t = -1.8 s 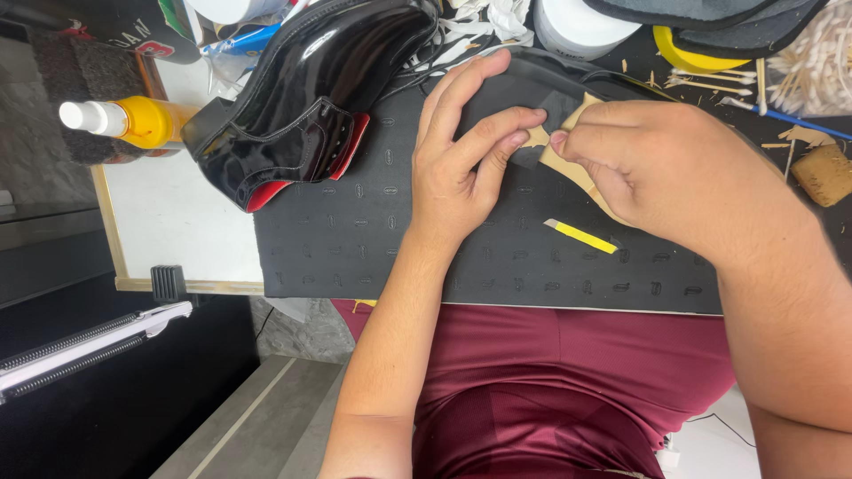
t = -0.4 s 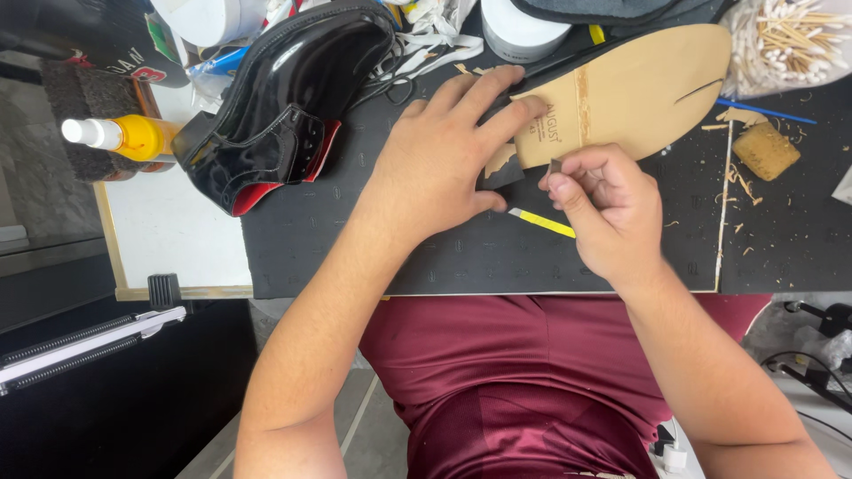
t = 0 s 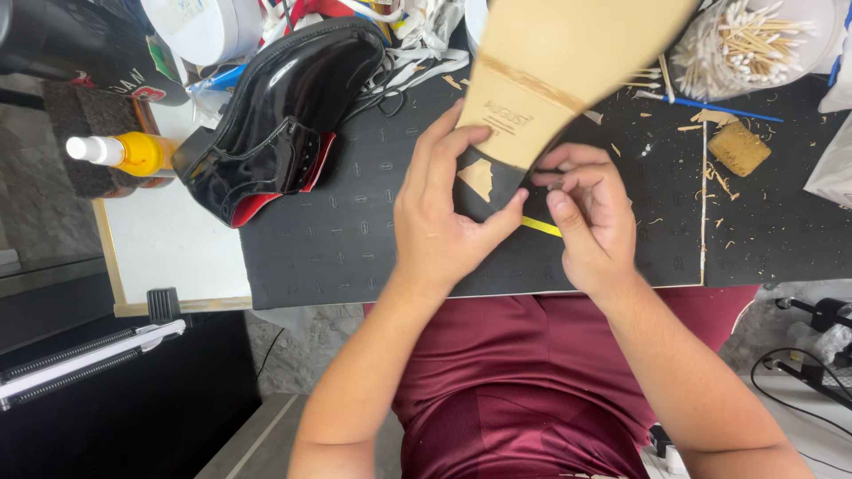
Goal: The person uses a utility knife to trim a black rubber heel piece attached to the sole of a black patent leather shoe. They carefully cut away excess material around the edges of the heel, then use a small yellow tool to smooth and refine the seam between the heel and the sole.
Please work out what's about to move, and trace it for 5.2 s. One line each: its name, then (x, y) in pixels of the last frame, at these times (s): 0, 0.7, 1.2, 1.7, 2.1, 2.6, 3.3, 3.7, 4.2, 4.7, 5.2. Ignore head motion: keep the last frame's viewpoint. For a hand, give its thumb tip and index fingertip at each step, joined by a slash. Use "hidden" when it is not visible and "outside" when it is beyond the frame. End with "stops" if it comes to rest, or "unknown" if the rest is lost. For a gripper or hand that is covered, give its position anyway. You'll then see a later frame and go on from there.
black patent shoe with tan sole: (535, 80) (504, 69) (514, 77) (509, 77) (518, 79) (520, 80) (513, 79) (522, 85) (527, 88) stops
small metal knife blade: (534, 170) (522, 151) (517, 155) (513, 156) (613, 148) (530, 161) (511, 160) (515, 166) stops
left hand: (522, 196)/(481, 133) (481, 165)/(480, 150) (495, 170)/(494, 150) (493, 169)/(485, 154) (498, 171)/(493, 157) (499, 174)/(500, 156) (498, 169)/(492, 155) (501, 175)/(497, 156) stops
right hand: (554, 193)/(561, 185) (539, 167)/(538, 151) (535, 163)/(522, 141) (533, 167)/(524, 144) (638, 159)/(600, 133) (547, 175)/(539, 153) (524, 167)/(517, 150) (534, 173)/(524, 160) (540, 179)/(527, 165) (536, 169)/(527, 153) (535, 176)/(522, 162)

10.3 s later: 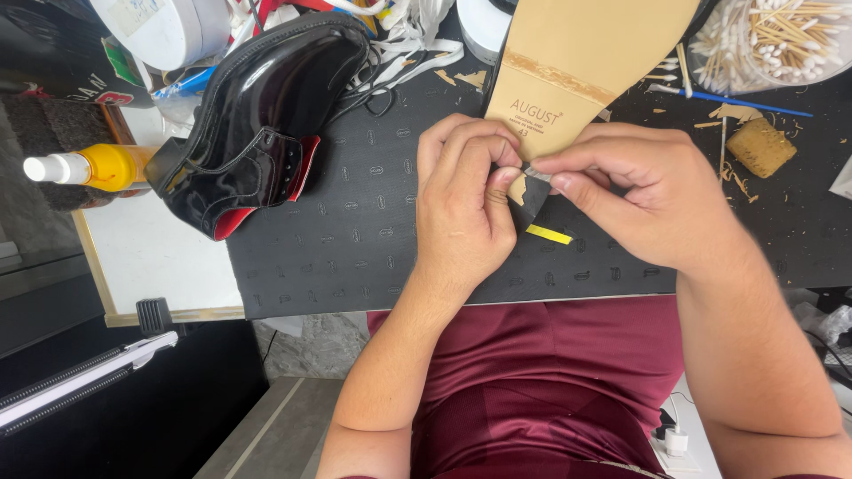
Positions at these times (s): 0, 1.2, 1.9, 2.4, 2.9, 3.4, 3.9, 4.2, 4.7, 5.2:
black patent shoe with tan sole: (556, 79) (537, 110) (549, 130) (548, 129) (547, 131) (551, 126) stops
small metal knife blade: (538, 173) (564, 173) (527, 171) (483, 163) (474, 160) (475, 157) stops
left hand: (509, 162)/(508, 161) (466, 155)/(467, 138) (484, 167)/(425, 147) (465, 167)/(453, 167) (475, 167)/(448, 163) (470, 164)/(456, 163) stops
right hand: (559, 183)/(545, 163) (589, 179)/(583, 166) (545, 176)/(544, 166) (501, 169)/(503, 162) (489, 167)/(491, 160) (489, 162)/(490, 152) (491, 159)/(488, 153) (490, 161)/(483, 152) (485, 177)/(483, 169) (500, 170)/(492, 163)

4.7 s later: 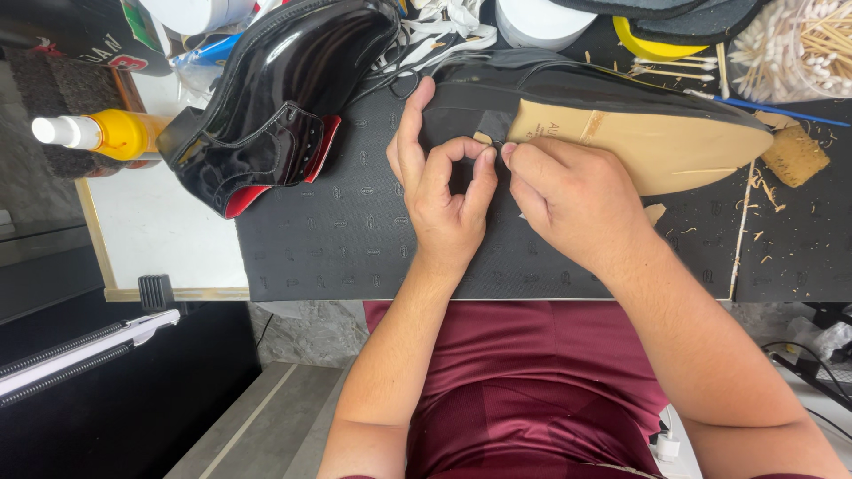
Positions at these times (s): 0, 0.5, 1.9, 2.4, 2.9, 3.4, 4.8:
left hand: (494, 153)/(482, 152) (494, 154)/(482, 153) (489, 154)/(477, 153) (487, 154)/(478, 153) (472, 151)/(463, 156) (498, 151)/(482, 154) (487, 154)/(471, 157)
right hand: (513, 170)/(512, 162) (529, 164)/(521, 156) (523, 153)/(517, 151) (516, 152)/(516, 152) (523, 165)/(518, 158) (517, 161)/(519, 162) (510, 164)/(516, 163)

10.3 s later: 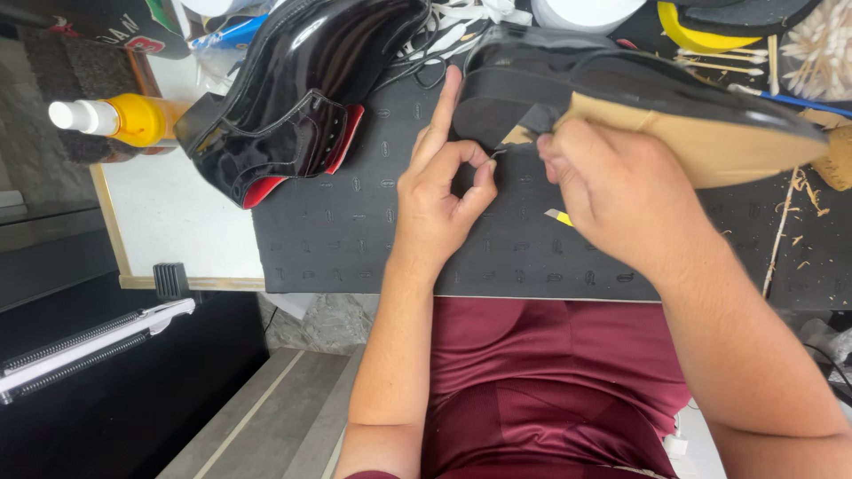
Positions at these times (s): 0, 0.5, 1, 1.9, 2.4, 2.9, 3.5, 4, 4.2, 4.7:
black patent shoe with tan sole: (628, 106) (652, 106) (659, 119) (585, 193) (590, 182) (576, 208) (634, 170) (626, 102) stops
small metal knife blade: (531, 136) hidden hidden hidden hidden hidden hidden (551, 154) (546, 154) (541, 155)
left hand: (492, 166)/(477, 173) (500, 189)/(448, 128) (546, 170)/(547, 90) (502, 144)/(496, 140) (515, 239)/(460, 117) (504, 220)/(476, 97) (540, 221)/(549, 121) (542, 189)/(509, 115) stops
right hand: (556, 157)/(555, 154) (607, 156)/(606, 142) (850, 123)/outside (670, 140)/(673, 147) (671, 128)/(672, 137) (710, 170)/(713, 183) (723, 102)/(739, 98) (577, 161)/(574, 146) (571, 160)/(565, 145) (573, 163)/(562, 149)

